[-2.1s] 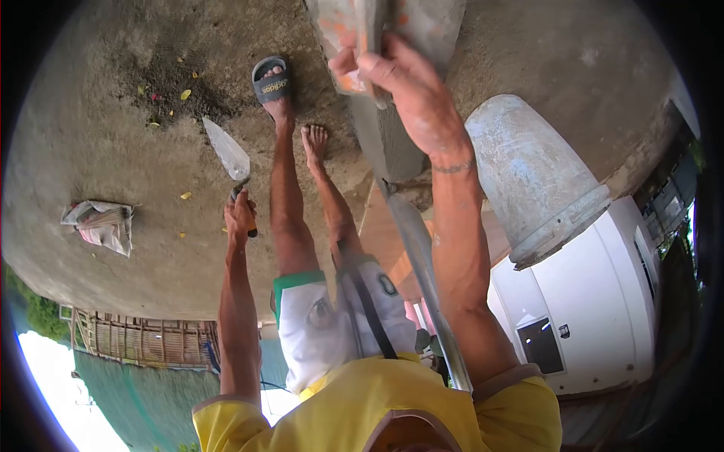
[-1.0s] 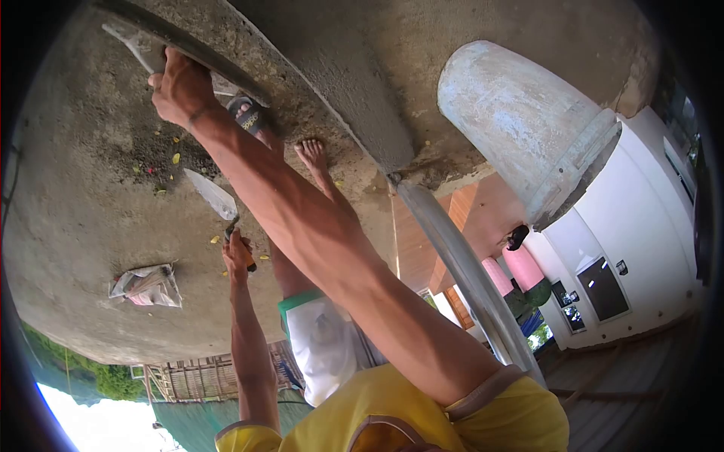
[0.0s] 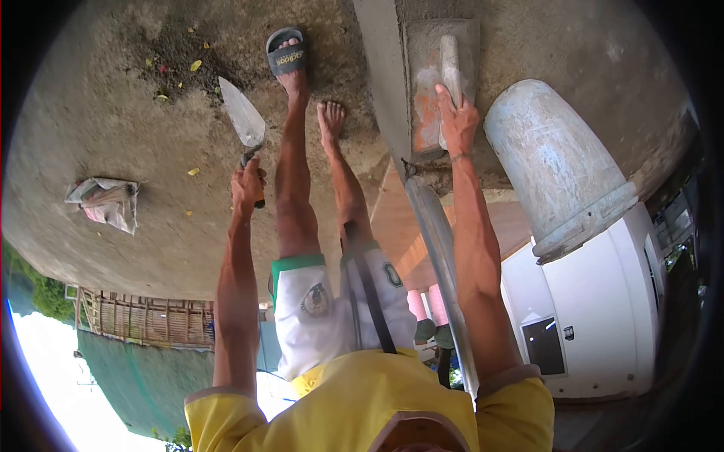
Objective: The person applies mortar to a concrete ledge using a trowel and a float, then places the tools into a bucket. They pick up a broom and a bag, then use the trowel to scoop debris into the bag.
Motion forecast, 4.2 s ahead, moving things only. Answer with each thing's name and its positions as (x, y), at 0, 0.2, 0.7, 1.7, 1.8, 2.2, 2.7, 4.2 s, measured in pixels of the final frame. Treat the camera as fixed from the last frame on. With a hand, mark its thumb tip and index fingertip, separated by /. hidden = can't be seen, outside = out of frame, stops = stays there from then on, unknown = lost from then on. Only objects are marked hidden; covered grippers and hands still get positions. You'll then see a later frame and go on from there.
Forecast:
pointed steel trowel with orange handle: (246, 127) (237, 134) (252, 130) (231, 127) (228, 122) (234, 120) (229, 122) (217, 124)
rectangular plastering float: (443, 85) (478, 75) (434, 107) outside outside (440, 6) outside outside
left hand: (256, 157)/(259, 167) (248, 160)/(253, 170) (260, 159)/(263, 170) (243, 154)/(249, 165) (241, 151)/(246, 162) (246, 152)/(250, 160) (240, 153)/(244, 163) (232, 151)/(236, 162)
right hand: (439, 87)/(445, 98) (477, 81)/(474, 95) (431, 114)/(437, 126) unknown

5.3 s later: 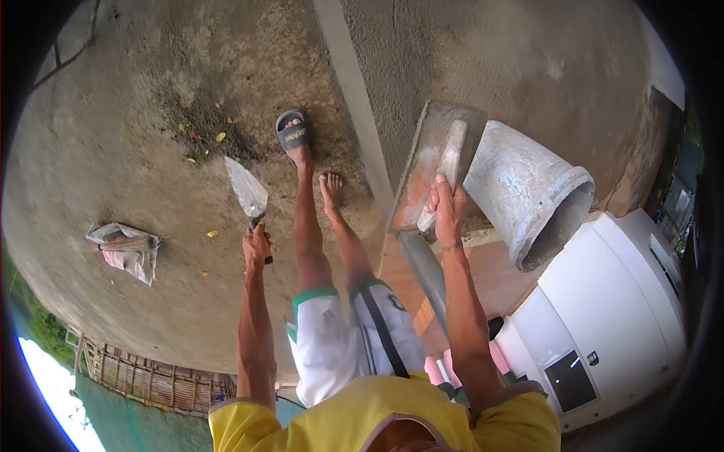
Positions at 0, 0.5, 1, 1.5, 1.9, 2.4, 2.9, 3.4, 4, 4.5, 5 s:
pointed steel trowel with orange handle: (250, 198) (332, 146) (594, 245) (559, 236) (554, 198) stops
rectangular plastering float: (439, 167) (612, 296) (592, 328) (540, 305) (59, 190) stops
white plastic bucket: (529, 192) (529, 192) (529, 192) (529, 192) (529, 192) (526, 199) (395, 362) (189, 373) (221, 392) (145, 356) (41, 242)
left hand: (262, 222)/(264, 230) (335, 222)/(325, 223) (563, 271)/(572, 253) (559, 244)/(566, 233) (547, 227)/(530, 186) (525, 235)/(510, 204) (354, 432)/(353, 410) (222, 402)/(220, 390) (236, 406)/(240, 403) (163, 385)/(164, 375) (46, 273)/(52, 266)
right hand: (443, 174)/(437, 183) (600, 336)/(611, 300) (572, 333)/(580, 321) (553, 309)/(552, 299) (565, 295)/(568, 287) (369, 365)/(367, 362) (399, 342)/(394, 340) (423, 332)/(420, 330) (397, 370)/(394, 368) (75, 181)/(88, 175) (77, 283)/(80, 279)

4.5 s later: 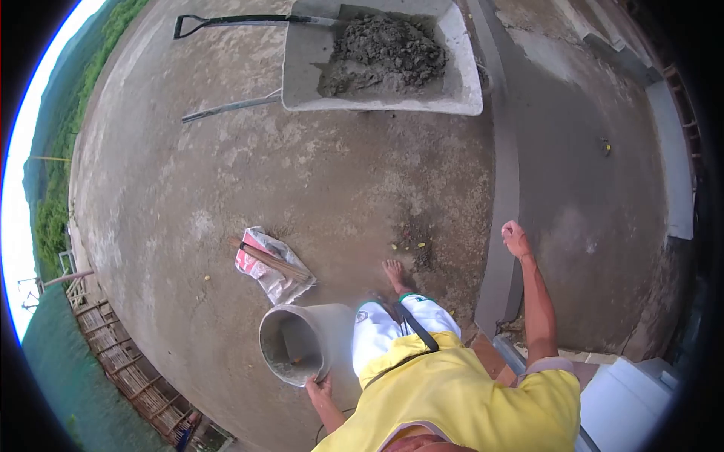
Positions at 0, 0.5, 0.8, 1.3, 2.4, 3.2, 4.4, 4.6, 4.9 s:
pointed steel trowel with orange handle: (579, 304) (579, 304) (579, 304) hidden hidden hidden hidden (261, 192) (259, 205)
white plastic bucket: (303, 345) (271, 198) (275, 169) (276, 190) stops
stick broom: (273, 261) (273, 261) (273, 261) (273, 261) (273, 261) (293, 263) (372, 273) (397, 237) (371, 155)
left hand: (312, 373)/(313, 367) (269, 219)/(274, 221) (266, 188)/(266, 190) (269, 211)/(271, 210) (285, 318)/(287, 320) (279, 287)/(279, 284) (255, 195)/(254, 190) (256, 196)/(254, 190) (239, 210)/(234, 207)
right hand: (505, 233)/(505, 235) (482, 256)/(483, 256) (480, 317)/(482, 319) (472, 291)/(473, 294) (350, 291)/(352, 290) (280, 266)/(280, 262) (377, 287)/(379, 282) (392, 243)/(392, 236) (376, 217)/(380, 208)

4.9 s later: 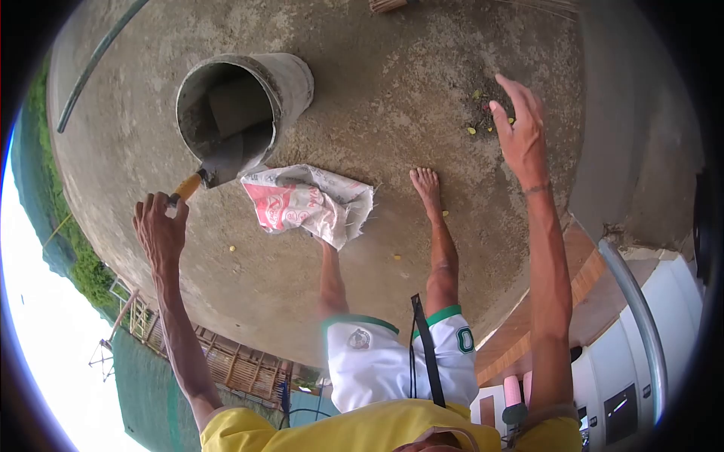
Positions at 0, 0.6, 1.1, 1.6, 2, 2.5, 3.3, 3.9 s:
pointed steel trowel with orange handle: (215, 167) (425, 177) (556, 120) (539, 102) (528, 111) (519, 174) (498, 131) (496, 133)
stick broom: (390, 5) (390, 5) (390, 5) outside outside (436, 56) (394, 36) (340, 64)
left hand: (180, 204)/(169, 205) (411, 312)/(404, 306) (414, 134)/(405, 137) outside (425, 4)/outside (440, 108)/(425, 89) (404, 97)/(391, 79) (338, 207)/(334, 205)
right hand: (495, 105)/(498, 82) (425, 234)/(423, 236) (550, 137)/(549, 148) (537, 127)/(541, 132) (526, 138)/(530, 143) (509, 187)/(500, 191) (498, 143)/(488, 147) (461, 154)/(464, 152)

